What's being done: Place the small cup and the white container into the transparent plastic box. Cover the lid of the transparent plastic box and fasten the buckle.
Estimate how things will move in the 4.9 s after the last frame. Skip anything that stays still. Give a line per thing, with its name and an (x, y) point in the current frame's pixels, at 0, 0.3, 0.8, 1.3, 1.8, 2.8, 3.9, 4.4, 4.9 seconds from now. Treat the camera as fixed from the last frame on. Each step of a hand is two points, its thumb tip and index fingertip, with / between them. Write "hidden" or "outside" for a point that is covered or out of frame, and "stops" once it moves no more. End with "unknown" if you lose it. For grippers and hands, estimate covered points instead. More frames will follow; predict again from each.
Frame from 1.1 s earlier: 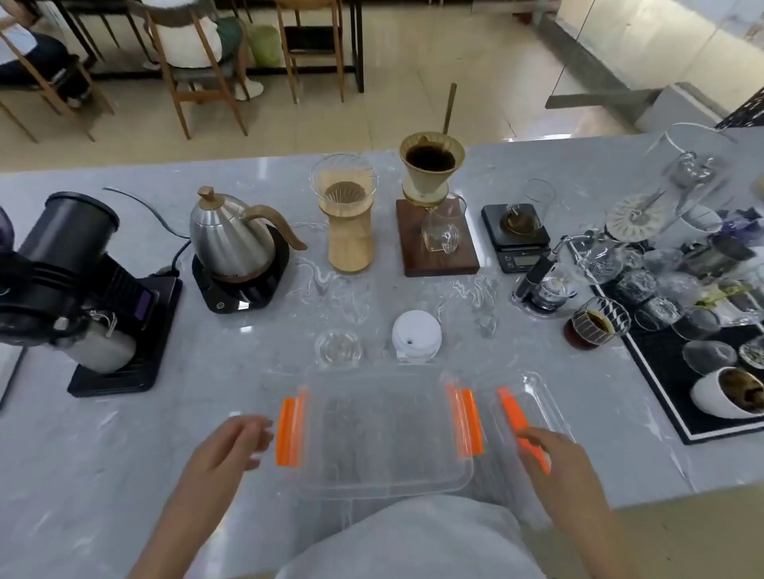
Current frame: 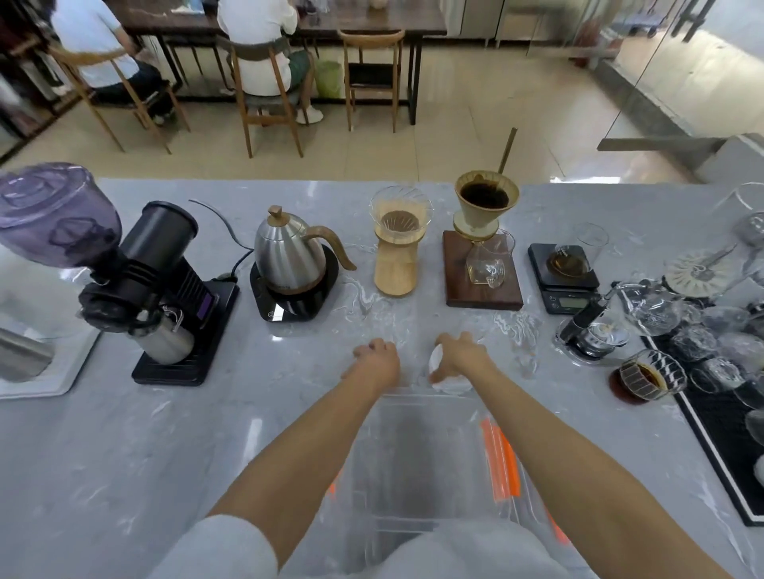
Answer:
small clear glass cup: hidden hidden (375, 432) hidden hidden (390, 444) stops
round white container: (450, 367) (451, 365) (522, 414) (436, 465) (435, 466) (446, 450) stops
clear plastic lid with orange handle: (552, 507) (552, 507) (552, 507) (552, 507) (552, 507) (596, 526) (427, 437) (429, 440) (424, 434)
left hand: (382, 369)/(376, 349) (392, 377)/(379, 338) (392, 468)/(364, 420) (387, 470)/(389, 434) (400, 475)/(389, 430) (351, 416)/(350, 366) (357, 407)/(352, 375) (356, 416)/(351, 375) (354, 410)/(327, 367)
right hand: (427, 378)/(442, 343) (429, 376)/(439, 343) (510, 442)/(528, 367) (431, 488)/(429, 434) (429, 489)/(428, 435) (620, 573)/outside (499, 408)/(512, 371) (496, 423)/(508, 389) (492, 410)/(504, 381)

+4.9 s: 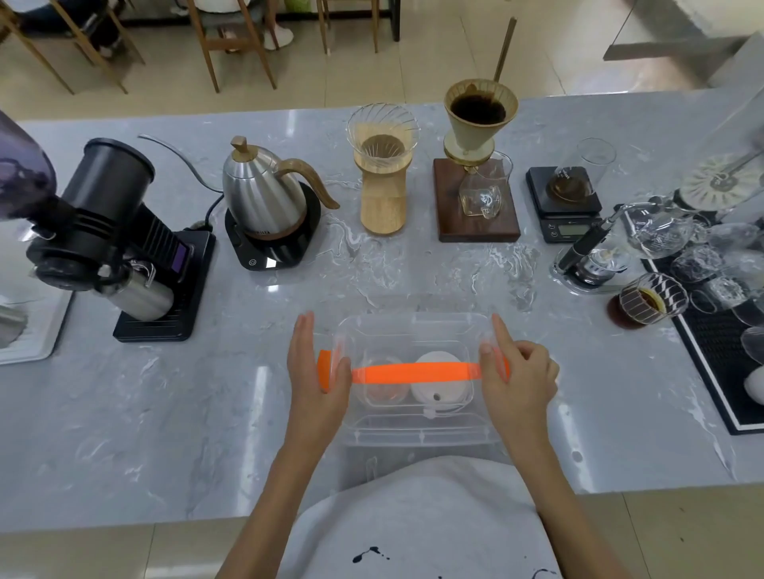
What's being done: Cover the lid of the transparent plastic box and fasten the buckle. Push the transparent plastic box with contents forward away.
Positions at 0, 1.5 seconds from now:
left hand: (345, 355)/(313, 313) (360, 417)/(319, 355)
right hand: (488, 346)/(500, 315) (477, 411)/(498, 351)

